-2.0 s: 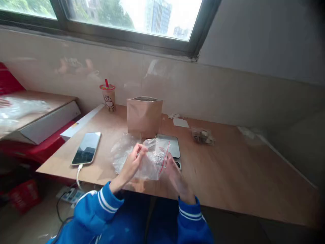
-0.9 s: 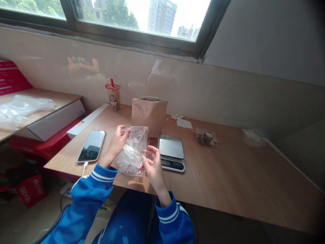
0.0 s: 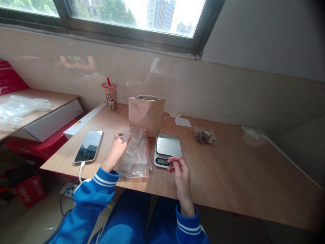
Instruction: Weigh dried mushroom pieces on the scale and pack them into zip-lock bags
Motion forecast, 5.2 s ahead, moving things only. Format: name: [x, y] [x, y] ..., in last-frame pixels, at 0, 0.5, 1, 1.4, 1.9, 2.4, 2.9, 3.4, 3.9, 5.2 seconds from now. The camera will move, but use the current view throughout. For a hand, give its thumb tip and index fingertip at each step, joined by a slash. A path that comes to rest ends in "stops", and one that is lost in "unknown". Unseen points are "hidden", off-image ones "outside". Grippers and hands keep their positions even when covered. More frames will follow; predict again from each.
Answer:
clear zip-lock bag: [205, 136] [206, 136] [201, 143] [164, 163] [152, 153] [162, 160] [143, 146] [132, 139] [123, 139] [133, 143]
bunch of dried mushroom pieces: [205, 137] [205, 137] [200, 150] [165, 170] [154, 156] [161, 166] [142, 147] [133, 142] [126, 145] [145, 96]
left hand: [130, 136]/[122, 134] [139, 151]/[139, 146] [159, 153]/[159, 142] [160, 158]/[154, 160] [165, 170]/[165, 167] [141, 150]/[137, 164] [135, 139]/[144, 138] [135, 136]/[136, 135] [135, 137]/[128, 134] [129, 139]/[139, 140]
right hand: [173, 160]/[169, 160] [197, 139]/[201, 133] [206, 143]/[204, 139] [182, 148]/[188, 143] [163, 159]/[160, 157] [181, 150]/[182, 152] [165, 139]/[164, 138] [138, 143]/[136, 144] [123, 146]/[122, 142] [140, 96]/[139, 96]

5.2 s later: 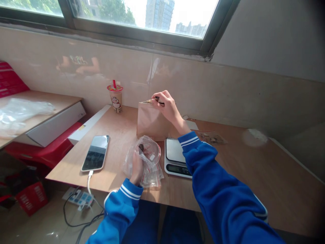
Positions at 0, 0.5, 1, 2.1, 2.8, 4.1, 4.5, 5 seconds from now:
clear zip-lock bag: [147, 152] hidden hidden [142, 153] hidden [155, 153] [155, 155] [150, 157]
bunch of dried mushroom pieces: [159, 102] [156, 102] [153, 104] hidden hidden hidden hidden hidden
right hand: [153, 101]/[151, 101] [156, 100]/[153, 102] [153, 102]/[150, 103] [155, 118]/[147, 122] [146, 157]/[142, 159] [164, 137]/[160, 140] [163, 149]/[157, 151] [162, 168]/[156, 175]

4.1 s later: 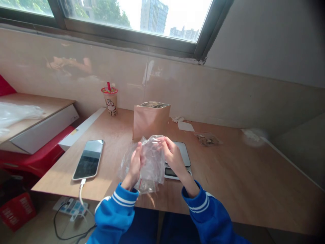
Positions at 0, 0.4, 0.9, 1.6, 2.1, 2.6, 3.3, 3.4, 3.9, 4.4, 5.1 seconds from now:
clear zip-lock bag: [151, 159] [151, 160] [146, 162] [145, 165] [144, 173] [144, 173] [144, 173] [144, 173] [144, 173] hidden hidden
clear zip-lock bag: [208, 140] [208, 140] [208, 140] [210, 140] [215, 160] [184, 188] [174, 177] [173, 177] [182, 179] [158, 156] [148, 149]
bunch of dried mushroom pieces: [207, 141] [207, 141] [207, 141] [206, 141] [218, 163] [184, 202] [175, 177] [174, 177] [179, 178] [156, 157] [149, 160]
left hand: [145, 145]/[148, 144] [139, 142]/[138, 143] [139, 142]/[135, 143] [141, 158]/[141, 152] [153, 161]/[152, 148] [183, 179]/[174, 180] [179, 181]/[180, 184] [180, 181]/[181, 184] [161, 173]/[155, 184] [147, 156]/[159, 150] [143, 150]/[146, 150]
right hand: [160, 140]/[156, 143] [160, 153]/[153, 156] [158, 174]/[152, 180] [201, 143]/[205, 138] [227, 160]/[225, 156] [195, 175]/[195, 170] [180, 185]/[179, 183] [181, 183]/[179, 183] [199, 167]/[200, 178] [178, 145]/[176, 149] [148, 149]/[147, 143]

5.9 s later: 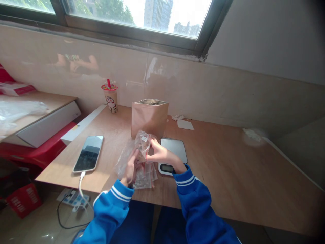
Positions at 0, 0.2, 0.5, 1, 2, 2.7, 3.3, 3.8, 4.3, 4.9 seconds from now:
bunch of dried mushroom pieces: [142, 157] [142, 155] [142, 152] [153, 143] [155, 100] [158, 103] hidden hidden hidden hidden
dried mushroom slice with dark stem: hidden hidden hidden hidden hidden hidden [143, 146] [153, 106] [152, 103] hidden
left hand: [139, 149]/[144, 148] [142, 151]/[143, 146] [143, 152]/[139, 143] [137, 150]/[136, 143] unknown
right hand: [145, 157]/[142, 145] [142, 152]/[143, 139] [140, 149]/[142, 140] [153, 139]/[152, 139] [157, 101]/[154, 99] [161, 100]/[158, 104] [142, 149]/[140, 148] [155, 110]/[156, 107] [156, 109]/[150, 104] [147, 140]/[149, 127]

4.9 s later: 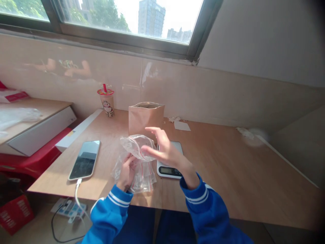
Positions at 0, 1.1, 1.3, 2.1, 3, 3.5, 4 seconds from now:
clear zip-lock bag: [139, 148] [150, 174] [143, 170] [137, 166] [148, 174] stops
left hand: [138, 155]/[138, 151] [141, 153]/[141, 152] [133, 148]/[134, 147] [143, 164]/[142, 152] [145, 110]/[150, 104] [157, 110]/[152, 113] unknown
right hand: [144, 143]/[146, 130] [166, 146]/[165, 153] [169, 149]/[163, 152] [184, 177]/[175, 174] [211, 174]/[208, 165] stops

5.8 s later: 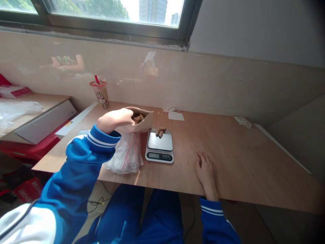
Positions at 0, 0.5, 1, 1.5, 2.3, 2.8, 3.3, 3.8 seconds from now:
brown paper pouch: hidden [136, 122] [136, 120] [136, 119] [134, 117] [135, 111] stops
pale and dark dried mushroom pieces: hidden hidden [138, 109] [136, 111] [135, 102] [149, 94] [166, 142] [161, 138]
right hand: [199, 159]/[197, 153] [199, 159]/[197, 153] [199, 159]/[197, 153] [199, 160]/[197, 153] [199, 159]/[197, 153] [196, 156]/[194, 152] [171, 142]/[169, 138] [170, 138]/[171, 137]

